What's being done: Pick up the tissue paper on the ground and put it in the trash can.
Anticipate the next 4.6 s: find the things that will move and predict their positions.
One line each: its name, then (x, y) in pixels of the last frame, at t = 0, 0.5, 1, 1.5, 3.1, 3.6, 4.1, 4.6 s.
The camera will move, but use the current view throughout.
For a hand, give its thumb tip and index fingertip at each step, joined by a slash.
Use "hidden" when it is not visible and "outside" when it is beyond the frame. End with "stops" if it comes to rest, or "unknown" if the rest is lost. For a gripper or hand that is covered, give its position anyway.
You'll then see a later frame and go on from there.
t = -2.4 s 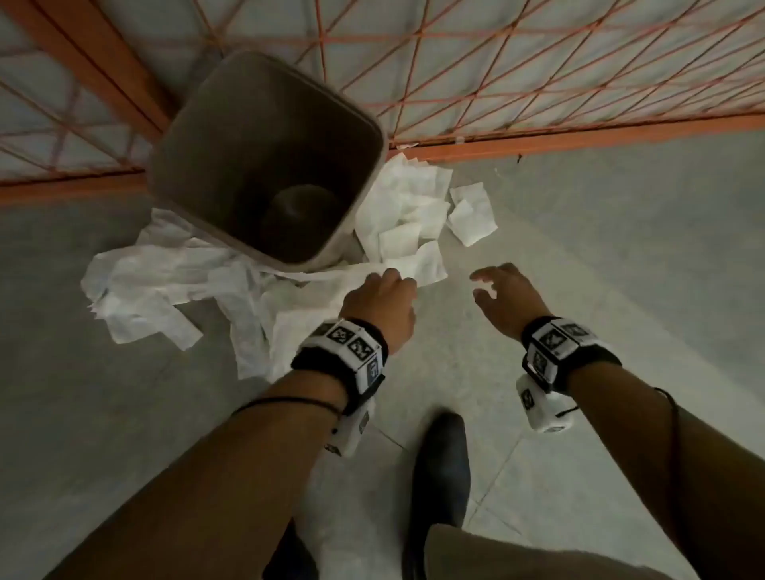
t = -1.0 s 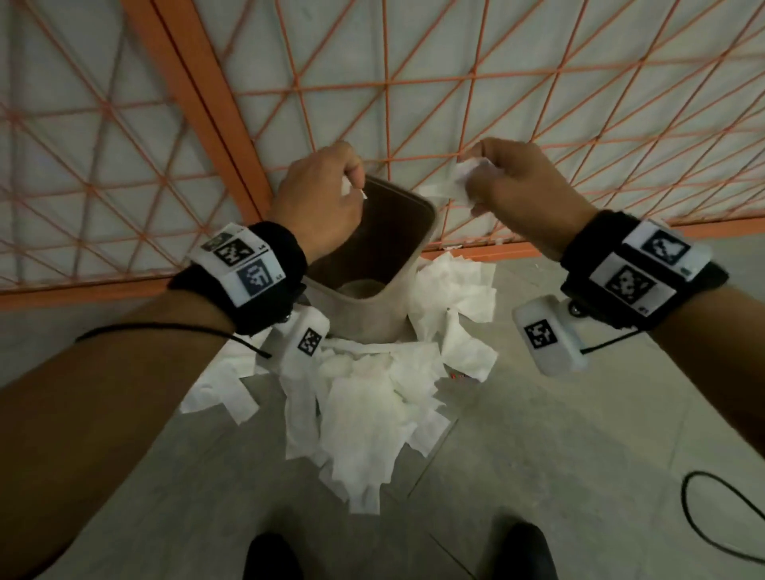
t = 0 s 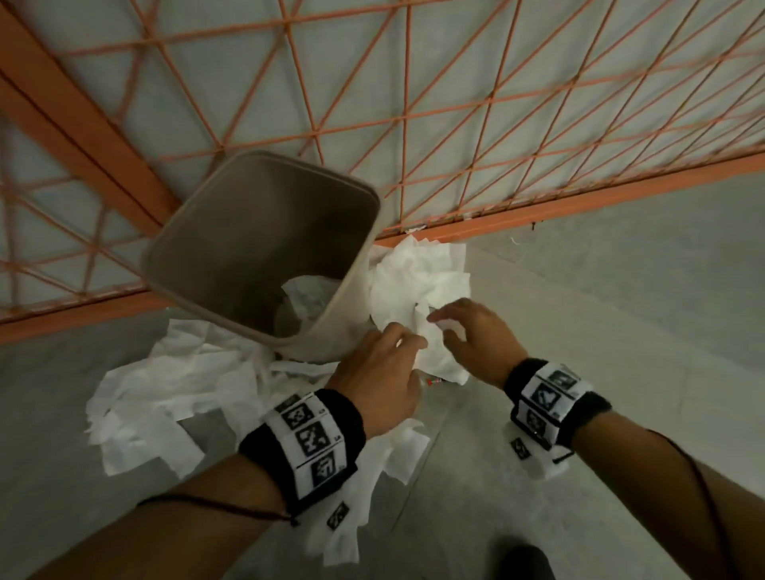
white tissue piece: (440, 356) (452, 342) (497, 333) (406, 269) hidden hidden hidden hidden
white tissue piece: hidden hidden (426, 346) (321, 480) hidden hidden hidden hidden
white tissue strip: hidden (436, 298) (436, 298) (436, 298) (457, 317) (486, 361) (494, 294) (318, 215)
white tissue piece: hidden hidden hidden hidden (429, 253) (416, 267) (430, 349) (302, 481)
left hand: (419, 371)/(428, 342) (416, 311)/(424, 274) (419, 318)/(418, 319) (304, 419)/(326, 446) (460, 317)/(489, 328) (413, 300)/(419, 288) (424, 368)/(407, 374) (278, 424)/(293, 457)
right hand: (448, 333)/(428, 320) (481, 378)/(476, 367) (518, 337)/(491, 331) (438, 234)/(413, 240) (472, 338)/(467, 336) (545, 344)/(525, 348) (497, 295)/(498, 296) (313, 211)/(276, 187)

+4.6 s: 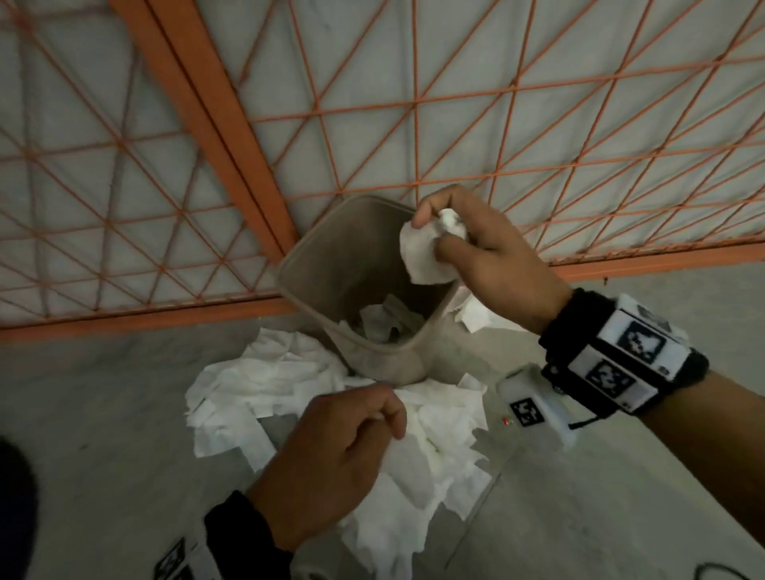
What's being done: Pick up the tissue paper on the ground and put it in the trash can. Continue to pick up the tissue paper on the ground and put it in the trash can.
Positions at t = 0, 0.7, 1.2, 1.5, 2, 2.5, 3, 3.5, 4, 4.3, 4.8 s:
white tissue piece: (493, 318) (493, 318) (493, 318) (526, 341) (551, 373) (529, 393) (405, 253) hidden hidden hidden hidden
white tissue piece: (461, 293) (461, 293) (461, 293) (461, 293) (477, 305) (537, 431) (347, 288) (357, 317) hidden hidden hidden
long white tissue strip: hidden hidden hidden hidden hidden hidden (418, 393) (418, 393) (418, 393) (452, 391) (455, 376)
white tissue piece: hidden hidden hidden hidden hidden hidden hidden hidden hidden (366, 420) (337, 455)
left hand: (388, 415)/(403, 442) (383, 262)/(411, 245) (550, 364)/(572, 355) (517, 331)/(515, 304) (481, 333)/(481, 323) (517, 414)/(539, 423) (335, 284)/(358, 267) (365, 257)/(384, 231) (373, 436)/(387, 425) (368, 445)/(368, 445) (321, 443)/(322, 441)
right hand: (437, 245)/(412, 224) (509, 263)/(509, 244) (518, 340)/(510, 326) (558, 366)/(547, 362) (587, 402)/(571, 380) (558, 384)/(549, 385) (403, 263)/(388, 254) (499, 319)/(481, 316) (441, 394)/(431, 392) (485, 383)/(478, 383) (450, 325)/(459, 323)

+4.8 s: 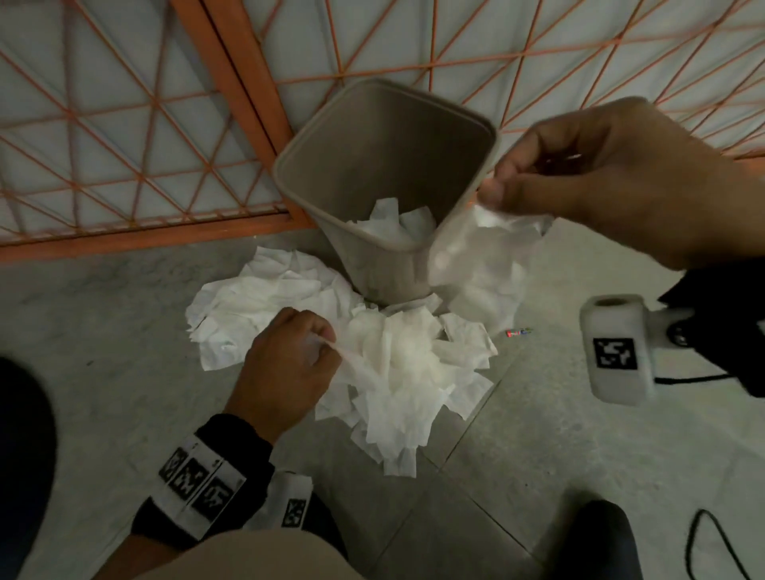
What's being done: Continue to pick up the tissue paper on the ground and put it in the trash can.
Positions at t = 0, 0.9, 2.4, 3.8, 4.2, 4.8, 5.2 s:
white tissue piece: (349, 358) (409, 159) hidden hidden hidden hidden hidden
white tissue piece: hidden (406, 339) (403, 308) hidden hidden hidden hidden
folded white tissue: (467, 336) (467, 336) (482, 345) hidden hidden hidden hidden
white tissue piece: hidden hidden hidden (379, 349) (368, 348) (407, 56) (391, 205)
white tissue piece: hidden hidden hidden (457, 353) (449, 351) (522, 297) (481, 173)
left hand: (332, 346)/(333, 345) (389, 166)/(399, 133) (367, 284)/(381, 270) (388, 375)/(365, 364) (352, 353)/(359, 344) (365, 69)/(376, 54) (338, 173)/(353, 160)
right hand: (487, 198)/(493, 200) (526, 215)/(512, 201) (494, 334)/(486, 331) (510, 271)/(493, 265) (464, 357)/(455, 345) (494, 281)/(517, 284) (455, 120)/(461, 111)

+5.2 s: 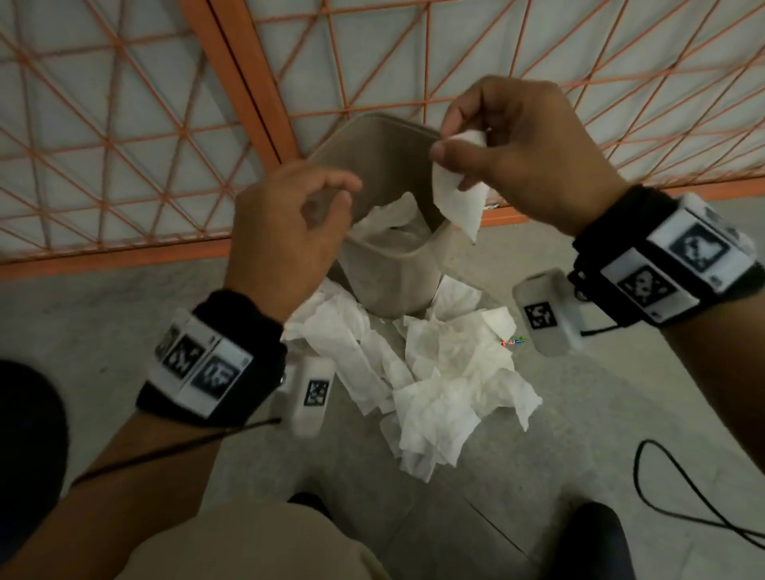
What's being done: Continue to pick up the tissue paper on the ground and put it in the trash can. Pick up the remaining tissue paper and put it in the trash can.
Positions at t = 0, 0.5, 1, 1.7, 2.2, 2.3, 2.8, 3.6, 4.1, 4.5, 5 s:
white tissue piece: (460, 185) (370, 216) (374, 203) (374, 203) hidden hidden hidden hidden hidden hidden hidden
white tissue strip: (356, 365) (356, 365) (357, 369) (350, 214) (386, 222) hidden hidden hidden hidden hidden hidden
white tissue sheet: hidden (389, 366) (389, 366) (396, 373) (430, 275) (432, 217) (412, 208) (410, 209) hidden hidden hidden
white tissue sheet: hidden hidden hidden hidden hidden (452, 398) (452, 398) (423, 295) (395, 195) (381, 208) hidden
long white tissue strip: hidden hidden hidden hidden hidden hidden (489, 323) (476, 335) (469, 297) (420, 154) (393, 215)
left hand: (344, 187)/(357, 178) (363, 378)/(359, 342) (349, 366)/(348, 367) (329, 204)/(327, 190) (376, 174)/(395, 162) (356, 197)/(371, 188) (439, 390)/(447, 366) (402, 291)/(401, 291) (382, 173)/(400, 166) (351, 242)/(371, 238) (436, 421)/(437, 385)
right hand: (440, 145)/(446, 138) (384, 217)/(369, 178) (421, 301)/(416, 265) (421, 384)/(406, 383) (451, 250)/(435, 249) (459, 184)/(440, 179) (418, 185)/(397, 162) (485, 367)/(480, 359) (506, 284)/(512, 297) (421, 77)/(416, 75) (439, 160)/(424, 125)

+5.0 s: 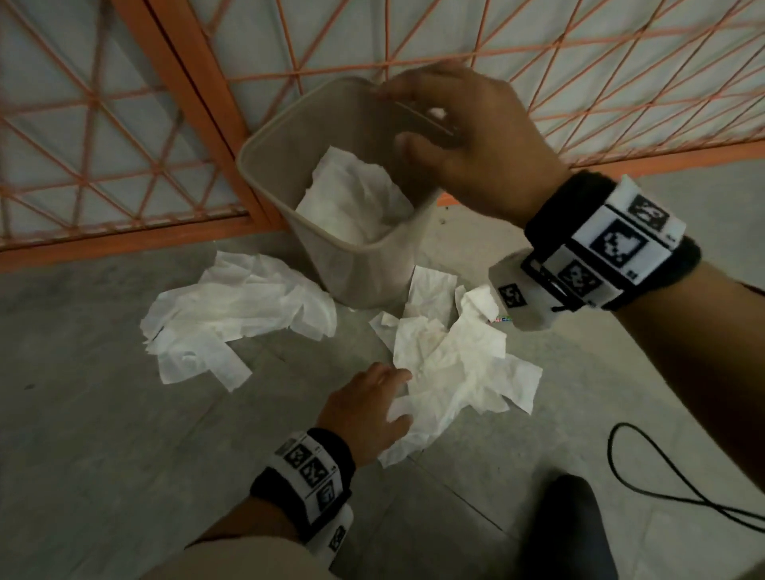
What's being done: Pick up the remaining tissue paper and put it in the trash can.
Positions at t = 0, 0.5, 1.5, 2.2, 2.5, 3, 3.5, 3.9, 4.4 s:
white tissue sheet: (424, 413) (428, 411) (363, 185) hidden hidden hidden hidden hidden hidden
white tissue piece: (472, 344) (466, 339) (487, 308) (363, 151) (361, 192) hidden hidden hidden hidden
white tissue sheet: hidden hidden (452, 361) (452, 361) (452, 361) (466, 367) (442, 337) (342, 239) (340, 178)
crumpled white tissue: (480, 303) (480, 303) (480, 303) (480, 303) (480, 303) (470, 303) (469, 307) (438, 237) (408, 130)
left hand: (413, 414)/(412, 375) (389, 402)/(389, 402) (304, 186)/(332, 165) (414, 375)/(431, 376) (434, 356)/(457, 332) (436, 350)/(442, 346) (394, 319)/(403, 303) (274, 122)/(308, 118) (317, 181)/(338, 164)
right hand: (405, 131)/(385, 88) (461, 349)/(450, 325) (482, 266)/(475, 267) (348, 106)/(334, 97) (471, 111)/(447, 93) (472, 308)/(461, 285) (489, 298)/(482, 293) (463, 231)/(450, 223) (396, 49)/(378, 32)

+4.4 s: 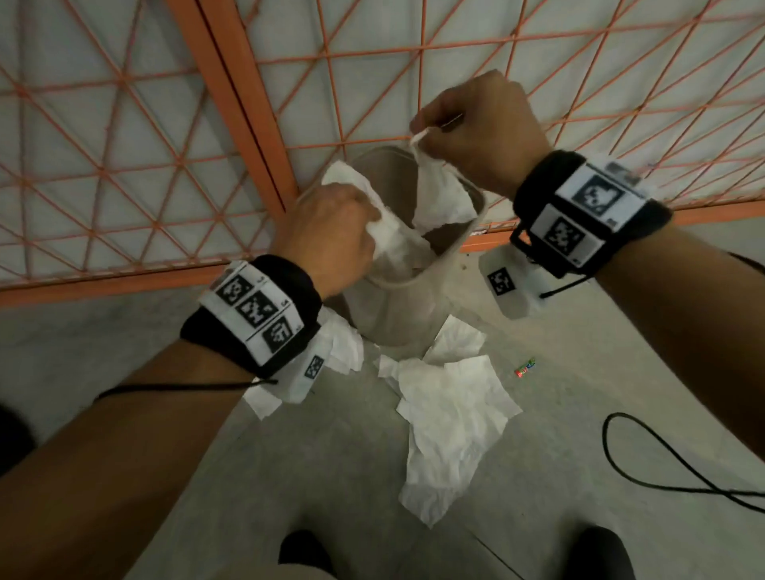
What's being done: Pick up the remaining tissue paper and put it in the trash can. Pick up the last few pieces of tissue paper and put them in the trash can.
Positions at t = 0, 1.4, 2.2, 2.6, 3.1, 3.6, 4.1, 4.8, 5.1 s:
white tissue sheet: (380, 227) (383, 245) hidden hidden hidden hidden hidden hidden hidden
crumpled white tissue: (439, 191) (427, 230) hidden hidden hidden hidden hidden hidden hidden
white tissue sheet: (440, 404) (438, 375) (395, 241) (380, 242) hidden hidden hidden hidden hidden
white tissue piece: (480, 385) (476, 387) (456, 253) (352, 180) (401, 216) (401, 216) hidden hidden hidden
white tissue sheet: hidden hidden (412, 396) (412, 396) (419, 392) (378, 387) (395, 240) (357, 245) (357, 245)
long white tissue sheet: hidden hidden (480, 426) (480, 426) (480, 426) (477, 438) (466, 412) (386, 214) (415, 236)
left hand: (361, 230)/(378, 216) (417, 339)/(431, 331) (369, 216)/(390, 210) (353, 337)/(370, 334) (384, 398)/(387, 376) (339, 394)/(350, 382) (343, 187)/(360, 175) (330, 303)/(360, 298) (367, 391)/(389, 380)
right hand: (430, 132)/(416, 119) (502, 419)/(496, 412) (499, 224)/(484, 222) (404, 190)/(383, 177) (490, 341)/(478, 317) (477, 409)/(468, 401) (483, 390)/(467, 391) (413, 169)/(399, 174) (416, 214)/(395, 208)

